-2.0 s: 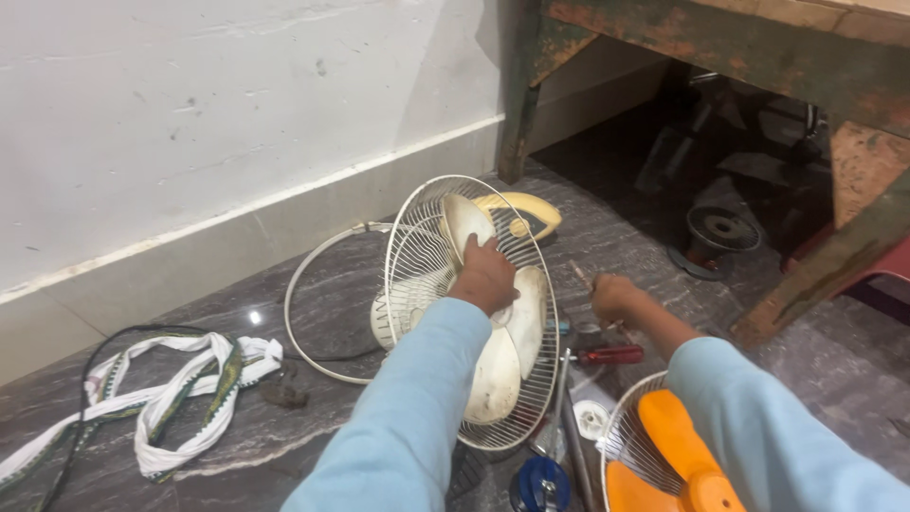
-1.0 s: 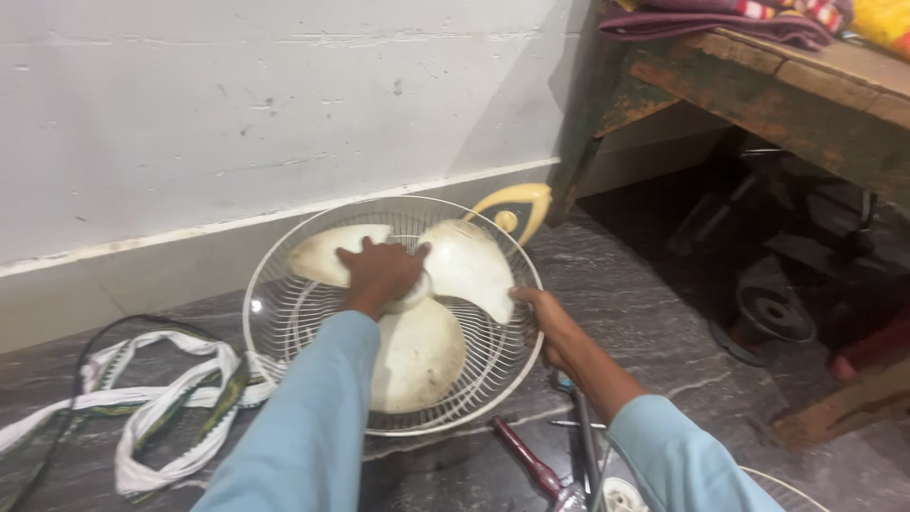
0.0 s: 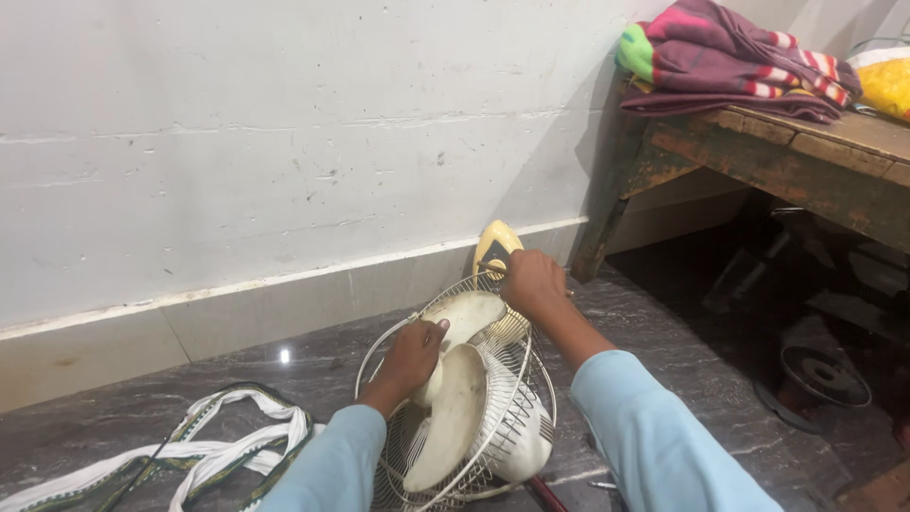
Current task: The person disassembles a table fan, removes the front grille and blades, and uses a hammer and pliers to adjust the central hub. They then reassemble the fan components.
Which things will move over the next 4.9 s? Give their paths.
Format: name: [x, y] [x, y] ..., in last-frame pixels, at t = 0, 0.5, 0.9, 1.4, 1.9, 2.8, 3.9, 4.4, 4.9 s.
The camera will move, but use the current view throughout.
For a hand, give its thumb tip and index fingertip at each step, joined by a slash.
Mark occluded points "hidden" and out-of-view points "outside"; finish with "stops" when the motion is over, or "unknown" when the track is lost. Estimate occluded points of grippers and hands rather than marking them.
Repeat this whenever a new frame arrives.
white and cream table fan: [462, 377] [467, 384] [467, 376] [491, 384] [456, 398] [502, 384] [502, 402] stops
thin metal rod: [498, 269] [496, 275] [487, 277] [549, 275] [488, 316] [558, 303] [519, 317] stops
left hand: [449, 330]/[441, 331] [444, 342]/[411, 332] [453, 310]/[433, 290] [507, 326]/[488, 294] [437, 333]/[397, 328] [441, 328]/[440, 329] [424, 364]/[416, 354] [432, 363]/[428, 355] [432, 356]/[426, 348]
right hand: [513, 281]/[514, 269] [519, 301]/[518, 290] [514, 289]/[511, 281] [576, 296]/[563, 280] [531, 321]/[532, 277] [600, 291]/[581, 257] [553, 289]/[522, 258] [558, 294]/[525, 258] [553, 297]/[527, 260]

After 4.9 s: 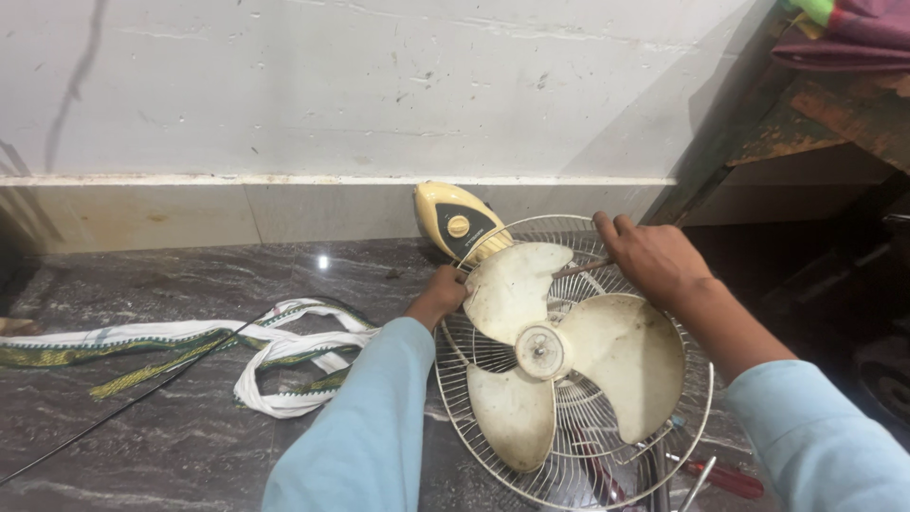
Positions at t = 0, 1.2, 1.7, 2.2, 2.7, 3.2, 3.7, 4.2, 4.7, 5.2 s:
white and cream table fan: [546, 346] [545, 349] [546, 348] [550, 349] [547, 350] [543, 349] [539, 349] [536, 348] [534, 355] [569, 335]
thin metal rod: [586, 266] [521, 272] [518, 310] [522, 313] [516, 314] [507, 317] [506, 300] [616, 231] [628, 226] [577, 229]
left hand: [478, 290]/[472, 282] [473, 296]/[471, 289] [470, 290]/[472, 286] [470, 289]/[471, 281] [474, 294]/[476, 299] [470, 306]/[467, 299] [483, 292]/[469, 280] [502, 241]/[467, 224] [446, 280]/[422, 310] [469, 306]/[487, 323]
right hand: [624, 257]/[606, 212] [570, 266]/[552, 221] [558, 296]/[533, 259] [560, 297]/[534, 257] [550, 290]/[534, 260] [538, 290]/[524, 264] [549, 290]/[525, 253] [637, 248]/[635, 233] [608, 264]/[635, 270] [631, 244]/[618, 236]

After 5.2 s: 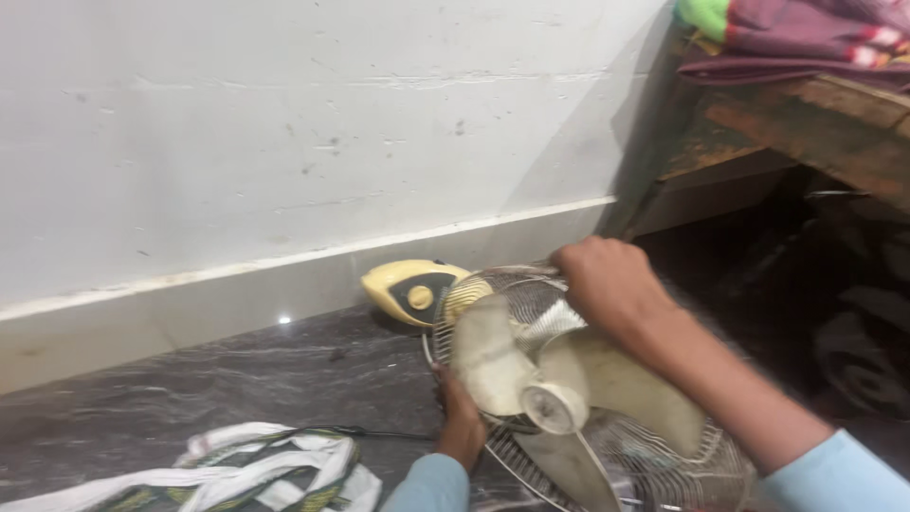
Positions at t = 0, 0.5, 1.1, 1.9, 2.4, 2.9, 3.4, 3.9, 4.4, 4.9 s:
white and cream table fan: [540, 377] [511, 367] [511, 332] [507, 367] [484, 322] [499, 353] [499, 350] [500, 344] [503, 348] [551, 366]
thin metal rod: [526, 270] [505, 489] [529, 420] outside [498, 390] outside outside [570, 472] [567, 436] [571, 434]
left hand: [432, 360]/[456, 371] [365, 376]/[406, 365] [374, 342]/[406, 342] [364, 332]/[370, 342] [436, 294]/[401, 292] [542, 278]/[461, 264] [578, 298]/[525, 229] [563, 282]/[459, 241] [565, 284]/[465, 249] [567, 284]/[470, 255]
right hand: [584, 278]/[569, 271] [571, 422]/[535, 363] [584, 363]/[570, 330] [543, 504]/[511, 463] [525, 339]/[500, 302] [523, 509]/[492, 462] [563, 505]/[517, 468] outside/[576, 509] [586, 452]/[585, 460] [564, 442]/[556, 449]

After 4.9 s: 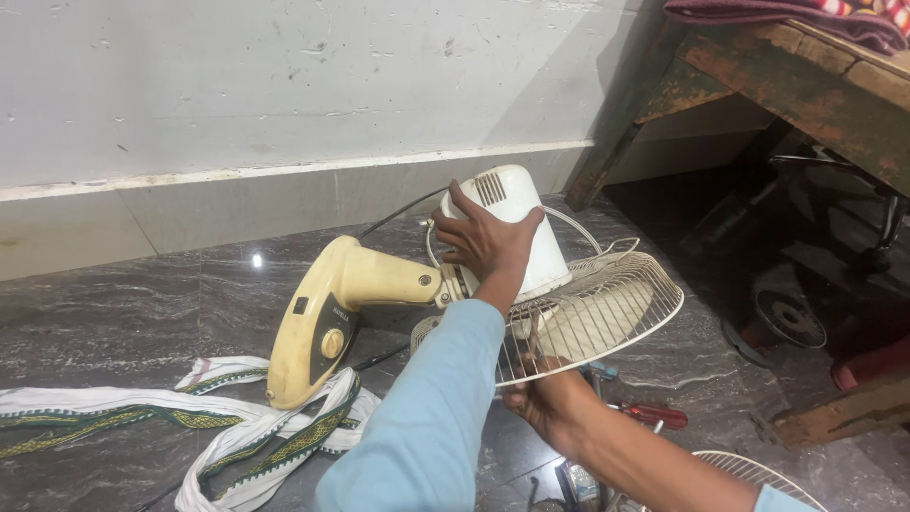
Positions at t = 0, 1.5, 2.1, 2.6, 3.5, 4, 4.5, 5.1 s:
white and cream table fan: [519, 290] [522, 281] [505, 279] [479, 288] [481, 266] [472, 256] [464, 259] [461, 259]
thin metal rod: [532, 348] [549, 324] [553, 346] [520, 346] [520, 321] [498, 311] [484, 314] [482, 318]
left hand: [540, 217]/[450, 184] [548, 222]/[460, 190] [575, 242]/[502, 190] [554, 235]/[480, 182] [477, 344]/[481, 328] [459, 308]/[479, 307] [431, 290]/[443, 289] [420, 277]/[421, 268]
right hand: [525, 356]/[517, 361] [548, 342]/[552, 344] [555, 367]/[552, 344] [525, 336]/[521, 335] [530, 313]/[514, 314] [511, 306]/[496, 303] [486, 308]/[483, 312] [486, 313]/[470, 317]

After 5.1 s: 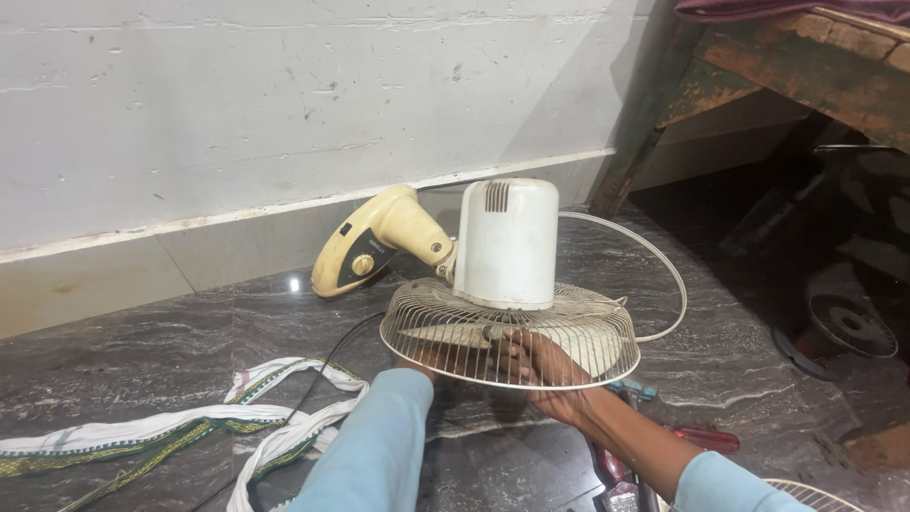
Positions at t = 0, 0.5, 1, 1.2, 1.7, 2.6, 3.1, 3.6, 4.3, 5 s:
white and cream table fan: [486, 277] [488, 275] [489, 276] [487, 278] [486, 280] [485, 276] [494, 260] stops
left hand: [446, 297]/[447, 288] [439, 295]/[439, 285] [441, 295]/[439, 285] [443, 299]/[441, 289] [485, 339]/[488, 328] [493, 331]/[483, 315] [512, 319]/[505, 332] [508, 334]/[498, 331] [516, 356]/[510, 326] [499, 361]/[491, 326]
right hand: [513, 333]/[497, 337] [498, 337]/[501, 349] [501, 341]/[503, 348] [499, 349]/[500, 356] [492, 358]/[489, 358] [524, 327]/[519, 339] [531, 313]/[523, 322] [528, 315]/[521, 332] [536, 300]/[534, 310] [535, 312]/[527, 316]

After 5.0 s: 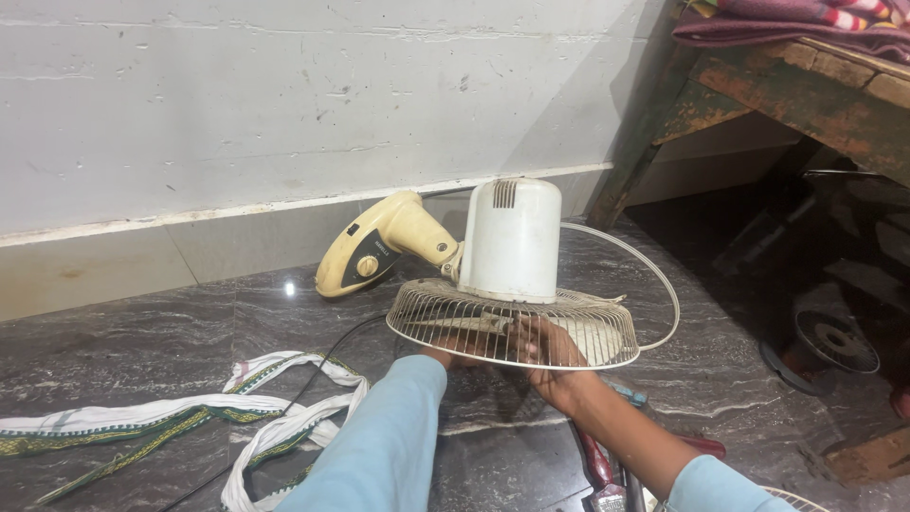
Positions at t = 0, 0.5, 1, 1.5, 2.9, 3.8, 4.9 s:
white and cream table fan: [491, 270] [490, 272] [488, 275] [496, 251] hidden hidden hidden
thin metal rod: [519, 338] [523, 340] [524, 342] [526, 366] [584, 388] stops
left hand: [493, 367]/[486, 333] [488, 341]/[473, 318] [474, 322]/[456, 312] [519, 329]/[504, 329] [464, 316]/[467, 303] [481, 348]/[472, 337] [499, 284]/[492, 273]
right hand: [530, 318]/[522, 322] [535, 320]/[518, 330] [538, 326]/[526, 333] [535, 400]/[541, 413] [530, 368]/[533, 330] [519, 416]/[520, 378] [554, 307]/[571, 295]

